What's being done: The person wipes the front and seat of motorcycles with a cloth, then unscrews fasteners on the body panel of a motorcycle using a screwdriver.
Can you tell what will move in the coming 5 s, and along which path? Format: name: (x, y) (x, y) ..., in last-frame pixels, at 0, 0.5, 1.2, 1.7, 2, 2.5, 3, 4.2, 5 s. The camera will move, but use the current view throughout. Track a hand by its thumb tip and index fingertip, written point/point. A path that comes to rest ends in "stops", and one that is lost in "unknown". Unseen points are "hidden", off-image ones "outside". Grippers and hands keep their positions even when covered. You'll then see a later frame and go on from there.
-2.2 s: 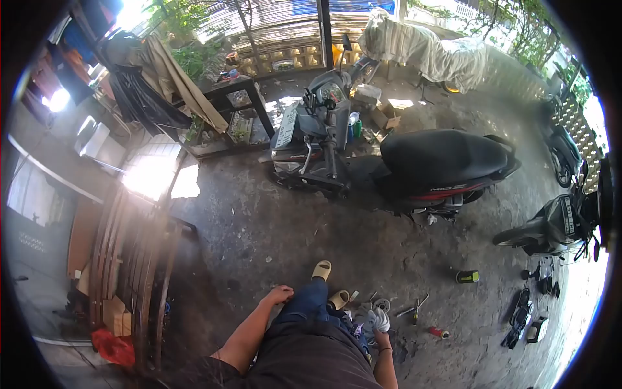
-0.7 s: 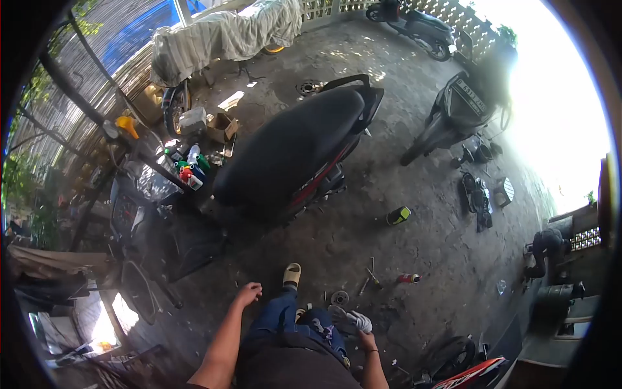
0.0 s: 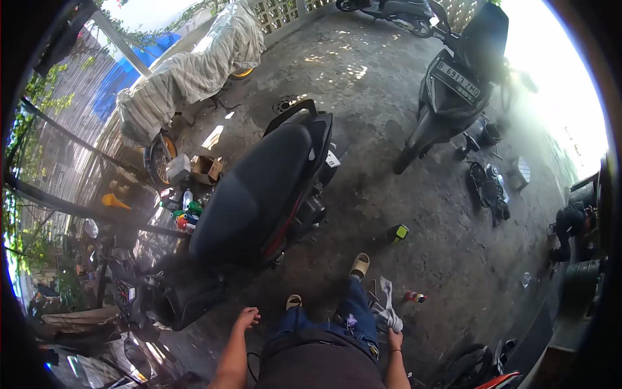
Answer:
light grey cloth: (386, 311) (417, 251) (420, 179) (390, 103) (376, 87) (389, 95) (386, 80) (315, 59) (291, 61)
left hand: (257, 312)/(257, 311) (308, 252)/(304, 247) (319, 150)/(290, 149) (316, 149)/(298, 149) (309, 129)/(288, 138) (307, 127)/(286, 142) (308, 128)/(289, 143) (304, 128)/(288, 130) (296, 112)/(297, 126)
right hand: (388, 328)/(392, 329) (422, 265)/(423, 267) (426, 180)/(429, 181) (399, 104)/(400, 104) (392, 93)/(393, 94) (397, 92)/(398, 93) (378, 76)/(380, 77) (320, 49)/(322, 49) (293, 54)/(295, 54)

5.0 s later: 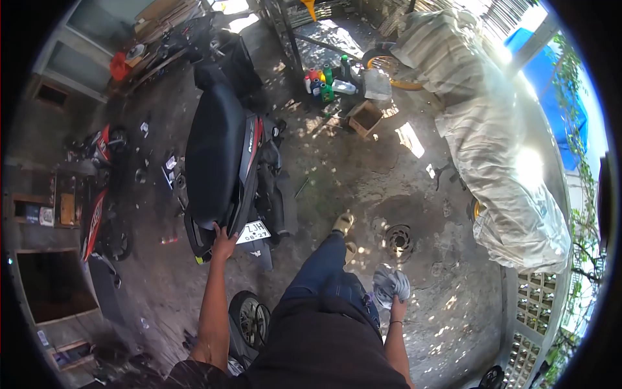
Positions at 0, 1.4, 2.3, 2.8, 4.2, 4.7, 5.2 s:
light grey cloth: (391, 286) (390, 123) (305, 117) (228, 156) (262, 112) (256, 130) (239, 160)
left hand: (235, 234)/(225, 226) (294, 207)/(290, 212) (293, 181)/(299, 179) (217, 259)/(217, 258) (243, 167)/(231, 181) (243, 178)/(229, 186) (223, 224)/(211, 237)
right hand: (395, 295)/(401, 297) (403, 122)/(405, 123) (282, 56)/(271, 73) (243, 91)/(246, 93) (268, 57)/(273, 63) (254, 84)/(263, 86) (243, 117)/(250, 112)

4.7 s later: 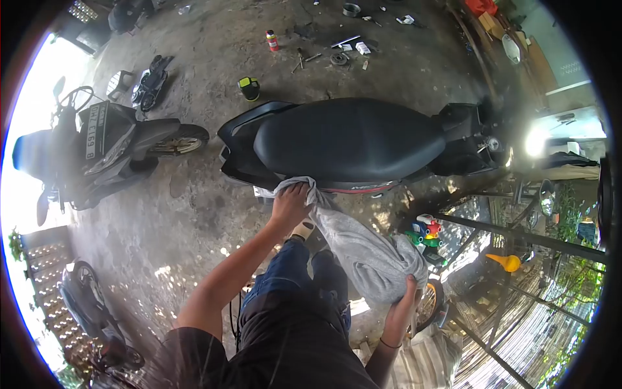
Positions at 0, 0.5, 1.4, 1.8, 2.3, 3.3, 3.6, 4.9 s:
light grey cloth: (362, 251) (325, 236) (343, 258) (306, 236) (278, 217) (308, 199) (301, 208) (303, 233)
left hand: (313, 206)/(306, 185) (255, 185)/(239, 165) (307, 207)/(300, 188) (249, 177)/(227, 159) (250, 136)/(242, 121) (287, 110)/(274, 116) (256, 143)/(250, 151) (255, 173)/(252, 166)
right hand: (413, 278)/(412, 271) (374, 267)/(383, 259) (386, 283)/(391, 273) (355, 273)/(365, 260) (288, 276)/(294, 268) (339, 245)/(344, 229) (330, 242)/(332, 229) (325, 264)/(322, 263)

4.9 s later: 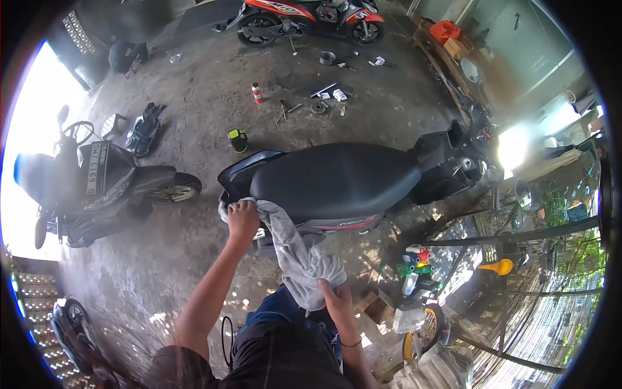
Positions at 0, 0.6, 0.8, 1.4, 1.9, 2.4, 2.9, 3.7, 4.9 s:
light grey cloth: (299, 261) (310, 268) (336, 277) (325, 279) (287, 262) (243, 289) (285, 268) (275, 270) (294, 279)
left hand: (253, 213)/(250, 207) (282, 230)/(278, 218) (311, 242)/(309, 227) (280, 236)/(269, 220) (217, 220)/(204, 211) (169, 225)/(174, 214) (213, 200)/(225, 193) (216, 221)/(226, 213) (241, 233)/(262, 226)
right hand: (322, 282)/(319, 283) (338, 288)/(340, 284) (368, 293)/(371, 288) (378, 300)/(379, 294) (327, 293)/(332, 280) (292, 329)/(291, 301) (309, 305)/(314, 278) (299, 303)/(301, 285) (308, 306)/(309, 290)

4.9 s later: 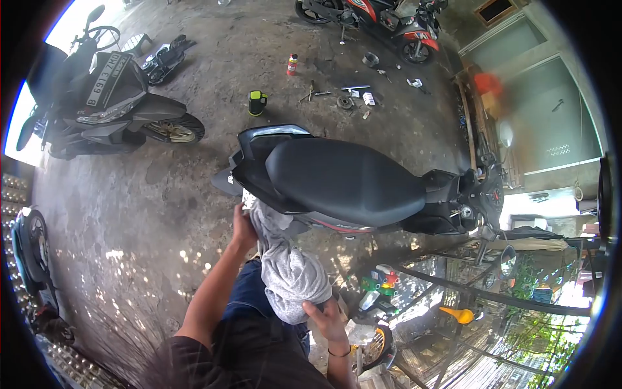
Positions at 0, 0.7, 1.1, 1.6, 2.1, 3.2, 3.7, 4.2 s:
light grey cloth: (290, 270) (272, 238) (269, 244) (282, 235) (270, 221) (280, 212) (285, 212) (277, 222)
left hand: (243, 202)/(266, 202) (239, 124)/(247, 128) (229, 138)/(231, 144) (259, 121)/(252, 127) (205, 59)/(208, 62) (315, 103)/(314, 106) (322, 129)/(311, 128) (306, 132)/(299, 125)
right hand: (304, 305)/(306, 288) (293, 291)/(295, 270) (295, 288)/(299, 269) (313, 268)/(312, 254) (318, 268)/(320, 256) (330, 255)/(328, 248) (334, 252)/(330, 246) (328, 254)/(323, 252)

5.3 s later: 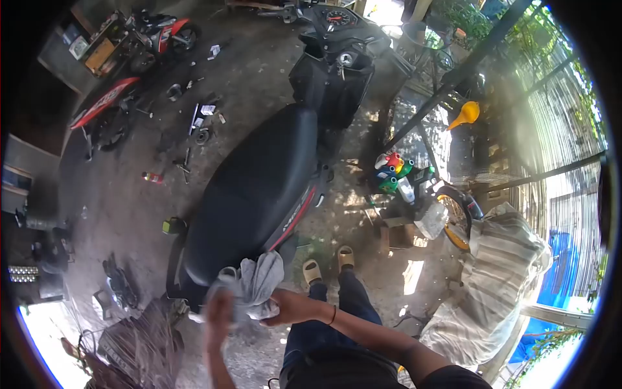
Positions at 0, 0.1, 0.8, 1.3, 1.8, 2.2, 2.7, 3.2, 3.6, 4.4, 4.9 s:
light grey cloth: (253, 286) (256, 286) (413, 273) (526, 274) stops
left hand: (227, 298)/(230, 297) (268, 296)/(269, 292) (346, 299)/(339, 284) (374, 301)/(360, 296) (410, 330)/(386, 327) (408, 337)/(390, 345) (396, 331)/(390, 338) (400, 347)/(384, 357) (395, 351)/(389, 352) (386, 357)/(383, 353) (383, 365)/(374, 371)
right hand: (265, 321)/(255, 298) (276, 326)/(264, 297) (445, 291)/(449, 277) (547, 269)/(552, 265) (412, 317)/(407, 314) (409, 326)/(407, 323) (398, 335)/(406, 338) (403, 334)/(403, 332) (393, 344)/(393, 335) (388, 350)/(395, 344) (385, 355)/(393, 355)

